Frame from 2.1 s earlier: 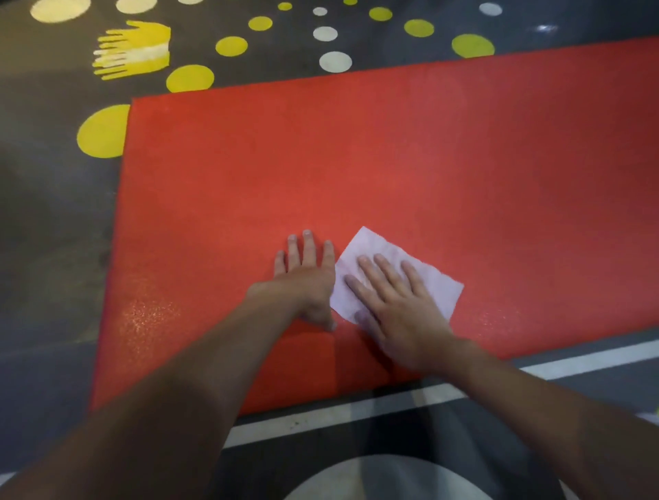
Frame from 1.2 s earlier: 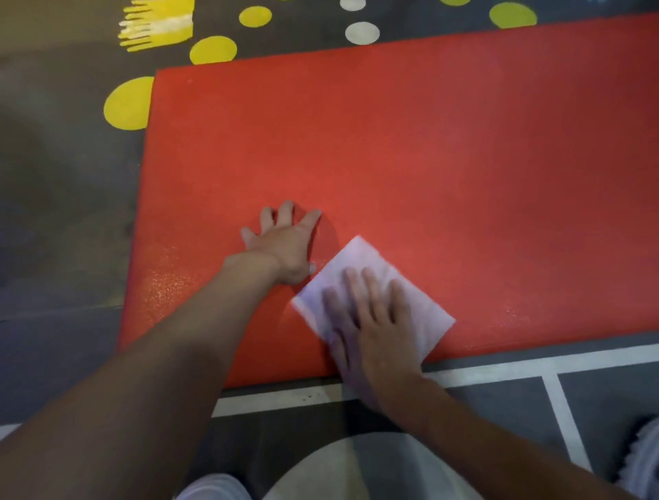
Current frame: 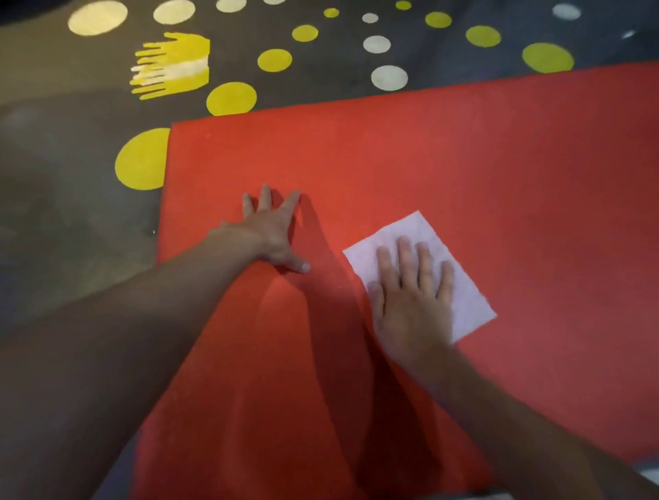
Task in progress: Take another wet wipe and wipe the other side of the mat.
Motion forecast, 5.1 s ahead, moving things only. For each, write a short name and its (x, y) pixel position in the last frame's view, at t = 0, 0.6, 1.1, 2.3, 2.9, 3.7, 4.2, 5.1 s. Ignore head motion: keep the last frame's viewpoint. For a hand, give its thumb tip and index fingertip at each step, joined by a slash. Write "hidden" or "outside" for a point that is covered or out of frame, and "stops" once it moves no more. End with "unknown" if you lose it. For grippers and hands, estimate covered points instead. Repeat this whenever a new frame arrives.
white wet wipe: (419, 278) (407, 236) (356, 223) (359, 160) (360, 126) (289, 143) (320, 144) (329, 204)
left hand: (309, 271)/(297, 190) (309, 272)/(299, 183) (277, 204)/(265, 176) (266, 189)/(254, 157) (265, 187)/(254, 154) (256, 175)/(242, 148) (254, 171)/(244, 146) (258, 175)/(264, 167)
right hand: (381, 285)/(388, 253) (373, 240)/(382, 214) (318, 238)/(323, 212) (323, 159)/(340, 135) (329, 119)/(339, 101) (270, 155)/(259, 132) (295, 153)/(298, 130) (302, 225)/(299, 201)

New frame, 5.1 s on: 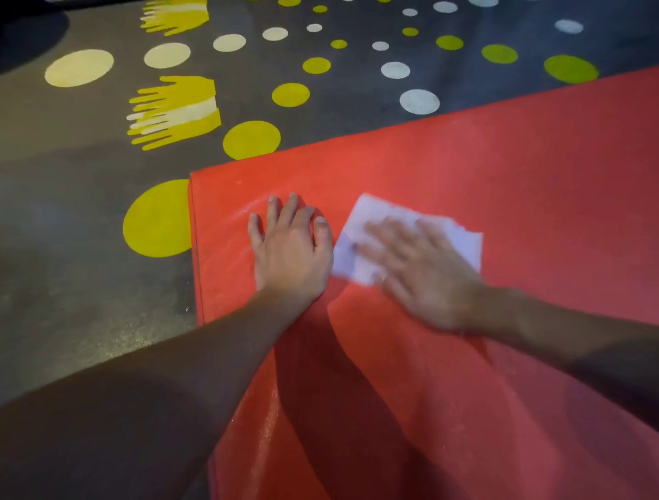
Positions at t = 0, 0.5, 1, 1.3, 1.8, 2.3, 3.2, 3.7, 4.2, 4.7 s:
white wet wipe: (406, 243) (421, 287) (434, 334) (448, 372) (460, 459) outside outside (373, 465) (388, 361) (340, 340)
left hand: (319, 220)/(312, 208) (329, 304)/(323, 255) (347, 415)/(331, 299) outside/(335, 341) (329, 494)/(332, 370) outside/(323, 410) outside/(291, 409) (243, 410)/(273, 362) (259, 319)/(262, 293) (248, 284)/(246, 253)
right hand: (379, 274)/(362, 244) (376, 314)/(370, 270) (404, 371)/(382, 325) (421, 417)/(394, 364) outside/(400, 437) outside/(437, 493) outside outside/(310, 467) (346, 408)/(332, 352) (307, 393)/(287, 350)

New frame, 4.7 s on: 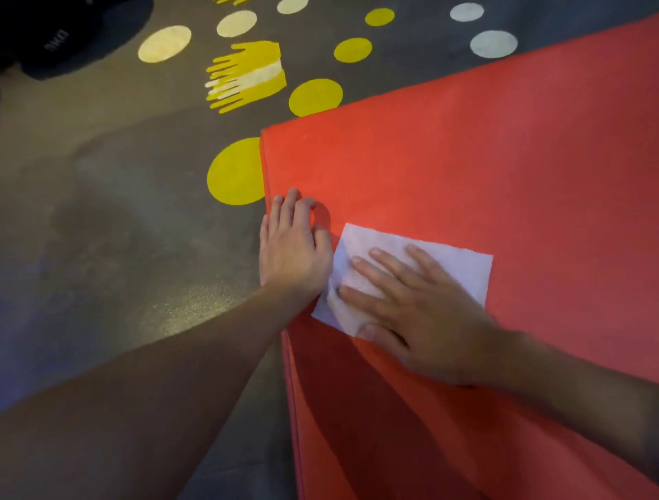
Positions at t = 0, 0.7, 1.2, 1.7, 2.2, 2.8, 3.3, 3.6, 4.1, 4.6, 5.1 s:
white wet wipe: (403, 282) (394, 169) (351, 157) (352, 123) (339, 136) (336, 192) (368, 225) (386, 251) (390, 326) (373, 441) (368, 476)
left hand: (317, 228)/(314, 202) (315, 221)/(306, 199) (316, 223)/(304, 199) (314, 225)/(305, 199) (306, 221)/(295, 198) (299, 221)/(281, 195) (296, 221)/(298, 213) (298, 237)/(295, 225) (300, 323)/(311, 311) (309, 348)/(306, 320) (295, 342)/(322, 347)
right hand: (370, 325)/(351, 289) (361, 192)/(353, 163) (323, 185)/(313, 158) (309, 131)/(309, 110) (315, 154)/(304, 133) (318, 229)/(296, 204) (319, 251)/(320, 213) (336, 279)/(339, 234) (356, 371)/(341, 322) outside/(328, 426) outside/(313, 477)

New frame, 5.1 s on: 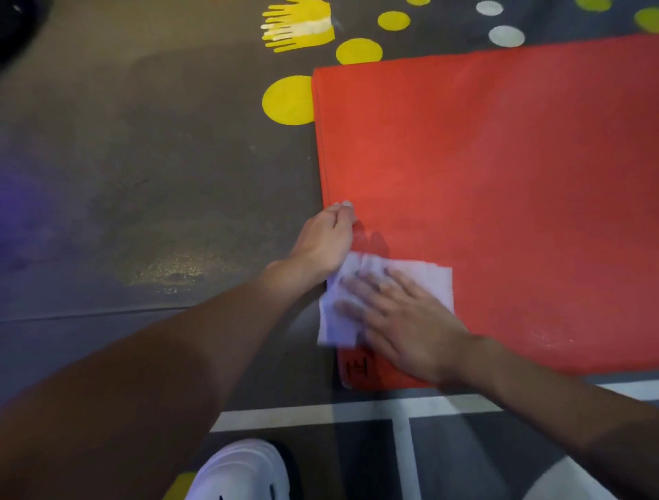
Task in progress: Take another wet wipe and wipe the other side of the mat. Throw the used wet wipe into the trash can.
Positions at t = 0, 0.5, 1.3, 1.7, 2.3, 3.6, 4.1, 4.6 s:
white wet wipe: (384, 299) (367, 232) (351, 77) (396, 75) (457, 120) (579, 191) outside hidden
left hand: (346, 203)/(357, 220) (329, 158)/(344, 181) (326, 136)/(322, 98) (324, 124)/(322, 95) (344, 148)/(346, 119) (522, 185)/(525, 159) outside unknown
right hand: (365, 333)/(343, 303) (341, 259)/(328, 235) (326, 80)/(322, 65) (371, 74)/(371, 61) (433, 129)/(435, 106) (541, 193)/(547, 174) outside unknown

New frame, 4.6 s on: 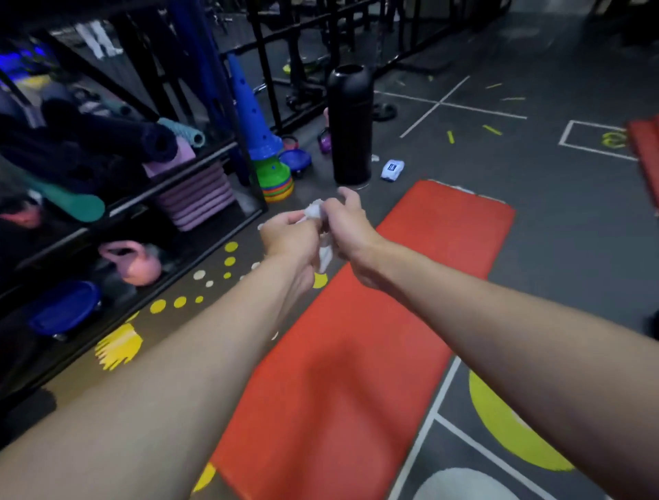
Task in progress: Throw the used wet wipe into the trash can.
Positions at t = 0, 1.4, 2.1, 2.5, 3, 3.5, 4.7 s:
white wet wipe: (319, 225) outside outside outside (412, 23) (372, 121) (348, 41)
left hand: (326, 227)/(317, 217) outside outside outside (406, 22)/(406, 21) (372, 123)/(370, 120) (349, 42)/(347, 38)
right hand: (319, 203)/(323, 193) outside outside outside (409, 19)/(407, 19) (373, 125)/(375, 124) (352, 46)/(349, 43)

